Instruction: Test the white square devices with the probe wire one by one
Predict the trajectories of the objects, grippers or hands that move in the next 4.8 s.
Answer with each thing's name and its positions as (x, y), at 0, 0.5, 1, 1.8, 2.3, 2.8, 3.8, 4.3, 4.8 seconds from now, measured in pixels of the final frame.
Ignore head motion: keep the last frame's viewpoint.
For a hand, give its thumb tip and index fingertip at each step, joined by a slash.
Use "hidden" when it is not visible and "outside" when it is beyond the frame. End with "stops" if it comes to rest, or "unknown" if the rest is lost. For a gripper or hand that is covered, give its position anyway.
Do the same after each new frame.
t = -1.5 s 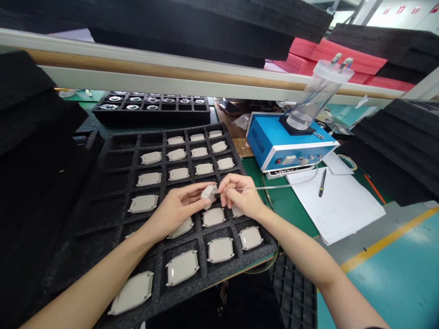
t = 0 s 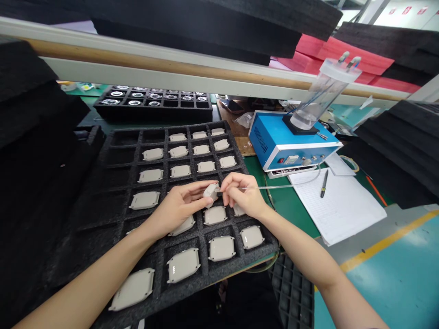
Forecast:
probe wire with clear tube: (265, 187) (265, 187) (265, 187) (284, 190) (276, 192) (274, 192) (262, 188) (264, 187) (266, 187)
white square device: (211, 193) (211, 193) (211, 193) (207, 188) (153, 134) (157, 141) stops
left hand: (216, 200)/(219, 183) (216, 199)/(218, 184) (216, 199)/(218, 184) (207, 188)/(208, 177) (149, 137)/(145, 131) (160, 134)/(152, 129) unknown

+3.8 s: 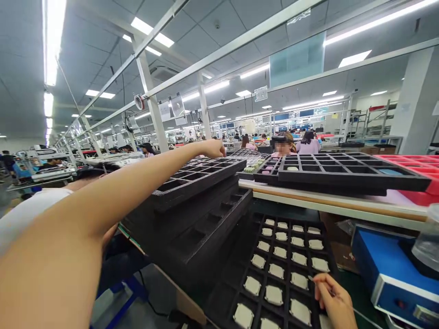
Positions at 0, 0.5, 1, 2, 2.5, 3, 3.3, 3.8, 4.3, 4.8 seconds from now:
probe wire with clear tube: (357, 312) (361, 313) (364, 315) (358, 317) (349, 310) (341, 306) (336, 301) stops
white square device: hidden hidden hidden (283, 264) (298, 285) (294, 276) (295, 279) stops
left hand: (229, 141)/(227, 143) (235, 160)/(232, 159) (272, 138)/(266, 134) (288, 268)/(290, 261) (297, 300)/(301, 283) (298, 295)/(300, 277) (299, 298)/(301, 280) (300, 300)/(301, 282) stops
right hand: (313, 283)/(311, 284) (315, 279)/(313, 281) (317, 278)/(313, 280) (314, 287)/(311, 288) (314, 287)/(310, 288) (309, 285)/(309, 289) (306, 281)/(307, 287) stops

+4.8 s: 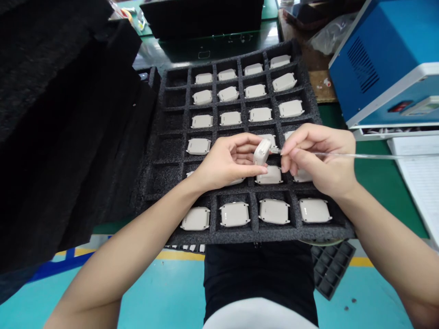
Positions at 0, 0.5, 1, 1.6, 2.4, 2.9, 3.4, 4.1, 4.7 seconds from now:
probe wire with clear tube: (364, 156) (364, 156) (365, 156) (363, 156) (376, 154) stops
right hand: (282, 148)/(286, 157) (283, 148)/(285, 158) (284, 147)/(286, 156) (283, 148)/(285, 158) (291, 156)/(285, 156) stops

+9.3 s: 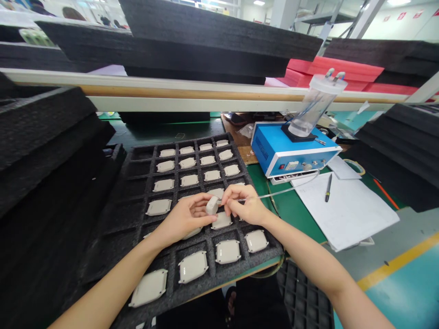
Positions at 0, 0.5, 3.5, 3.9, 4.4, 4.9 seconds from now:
purple square device: hidden hidden hidden (173, 222) (206, 201) (214, 201)
right hand: (228, 204)/(224, 206) (233, 198)/(229, 200) (231, 192)/(230, 193) (230, 194)/(228, 197) (233, 195)/(230, 199) (228, 197)/(228, 201)

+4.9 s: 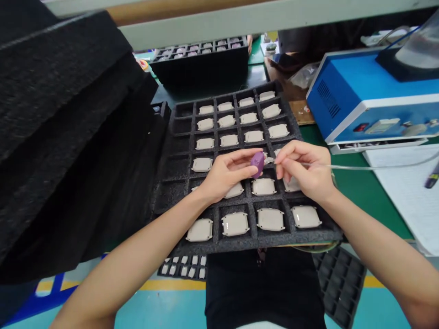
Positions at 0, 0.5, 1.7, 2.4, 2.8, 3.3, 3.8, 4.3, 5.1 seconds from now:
probe wire with clear tube: (340, 167) (332, 167) (331, 166) (342, 164) stops

